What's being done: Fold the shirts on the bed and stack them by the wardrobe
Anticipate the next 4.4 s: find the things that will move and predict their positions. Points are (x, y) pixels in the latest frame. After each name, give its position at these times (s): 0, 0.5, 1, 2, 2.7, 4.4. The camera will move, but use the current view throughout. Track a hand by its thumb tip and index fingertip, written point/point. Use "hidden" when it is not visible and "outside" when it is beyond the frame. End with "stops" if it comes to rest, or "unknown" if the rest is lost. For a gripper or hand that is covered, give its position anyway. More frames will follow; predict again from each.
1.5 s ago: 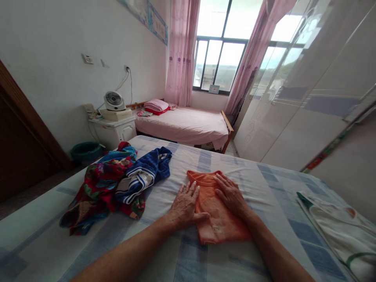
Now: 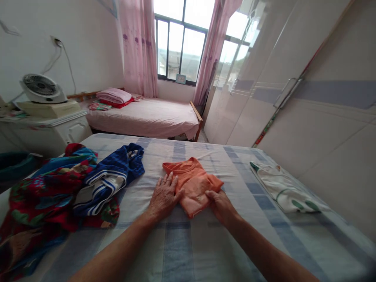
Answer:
orange shirt: (194, 184) (277, 154) (280, 162) (287, 184) stops
blue number 23 jersey with white sleeves: (112, 178) (112, 178) (112, 178) (120, 166) (191, 206) (180, 184)
left hand: (183, 190)/(179, 177) (182, 191)/(179, 179) (182, 191)/(178, 179) (123, 171)/(124, 169) (182, 186)/(184, 185) (136, 169)/(133, 168)
right hand: (206, 190)/(206, 185) (287, 154)/(287, 152) unknown

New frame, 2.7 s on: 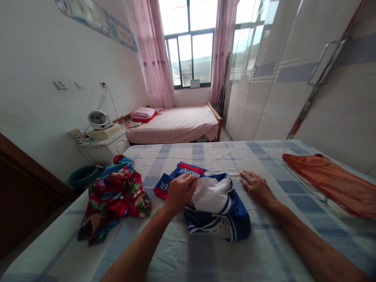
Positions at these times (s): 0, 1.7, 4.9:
blue number 23 jersey with white sleeves: (209, 202) (198, 183) (209, 179)
left hand: (198, 184)/(200, 183) (160, 171)/(158, 170) (167, 191)/(168, 188)
right hand: (242, 179)/(239, 174) (228, 173)/(230, 167) (256, 157)/(260, 157)

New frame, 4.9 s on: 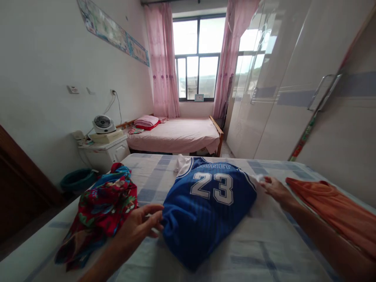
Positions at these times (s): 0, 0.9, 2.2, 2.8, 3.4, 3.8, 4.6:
blue number 23 jersey with white sleeves: (209, 200) (205, 201) (207, 215) (192, 174) (225, 164) (224, 208) (209, 218)
left hand: (163, 212)/(165, 207) (163, 213)/(166, 215) (187, 266)/(195, 235) (166, 162)/(169, 160) (157, 141)/(158, 139) unknown
right hand: (259, 179)/(263, 179) (232, 192)/(235, 191) (264, 199)/(271, 195) (271, 156)/(271, 155) outside (266, 129)/(268, 129) (286, 269)/(291, 280)

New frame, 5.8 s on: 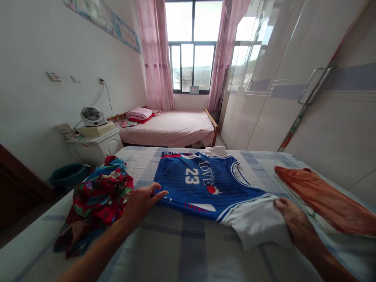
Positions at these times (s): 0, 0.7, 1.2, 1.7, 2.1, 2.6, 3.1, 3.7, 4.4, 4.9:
blue number 23 jersey with white sleeves: (204, 186) (200, 195) (200, 195) (200, 195) (200, 195) (200, 193) (200, 194) (200, 145) (202, 175) (204, 179)
left hand: (165, 192)/(159, 192) (184, 180)/(184, 173) (178, 170)/(175, 165) (185, 159)/(183, 155) (178, 174)/(179, 167) (161, 163)/(157, 167) (165, 161)/(164, 158) (156, 113)/(155, 109) (163, 183)/(164, 177) (160, 184)/(162, 178)
right hand: (275, 200)/(275, 202) (238, 173)/(235, 166) (230, 177)/(230, 170) (230, 178)/(229, 170) (227, 179)/(226, 171) (238, 170)/(243, 178) (238, 163)/(240, 162) (255, 119)/(253, 118) (249, 180)/(249, 176) (261, 187)/(265, 181)

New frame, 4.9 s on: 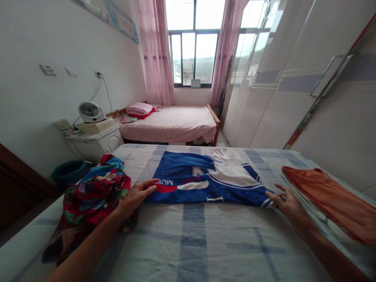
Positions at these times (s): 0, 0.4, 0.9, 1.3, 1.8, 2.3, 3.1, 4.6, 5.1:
blue number 23 jersey with white sleeves: (206, 180) (207, 182) (208, 183) (208, 183) (208, 183) (211, 187) (209, 184) stops
left hand: (158, 187)/(160, 180) (156, 185)/(159, 176) (153, 188)/(155, 181) (173, 186)/(178, 183) (168, 187)/(169, 177) (219, 178)/(219, 179) (228, 187)/(234, 186) (231, 203)/(229, 189) (191, 169)/(192, 163)
right hand: (268, 190)/(272, 183) (273, 195)/(270, 187) (285, 211)/(279, 201) (246, 193)/(238, 184) (238, 193)/(235, 183) (256, 185)/(253, 180) (256, 189)/(258, 172) (240, 197)/(239, 185) (227, 174)/(226, 166)

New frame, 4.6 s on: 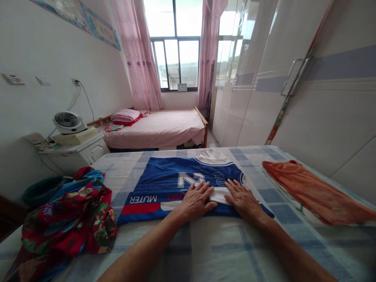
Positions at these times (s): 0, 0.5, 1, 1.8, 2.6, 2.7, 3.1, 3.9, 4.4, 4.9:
blue number 23 jersey with white sleeves: (193, 186) (193, 186) (192, 187) (191, 194) (189, 194) (189, 194) (189, 194) (196, 193) (208, 194) (225, 192)
left hand: (216, 204)/(215, 189) (177, 174)/(178, 167) (161, 163)/(166, 156) (145, 187)/(150, 187) (135, 184)/(142, 176) (148, 188)/(151, 178) (141, 187)/(141, 185) (143, 187)/(143, 189) (175, 169)/(175, 158) (208, 184)/(211, 175)
right hand: (226, 196)/(225, 185) (213, 174)/(212, 167) (216, 156)/(218, 152) (233, 185)/(230, 182) (233, 179)/(232, 169) (227, 184)/(225, 173) (239, 183)/(236, 175) (261, 182)/(257, 181) (260, 183)/(255, 182) (259, 182)/(253, 181)

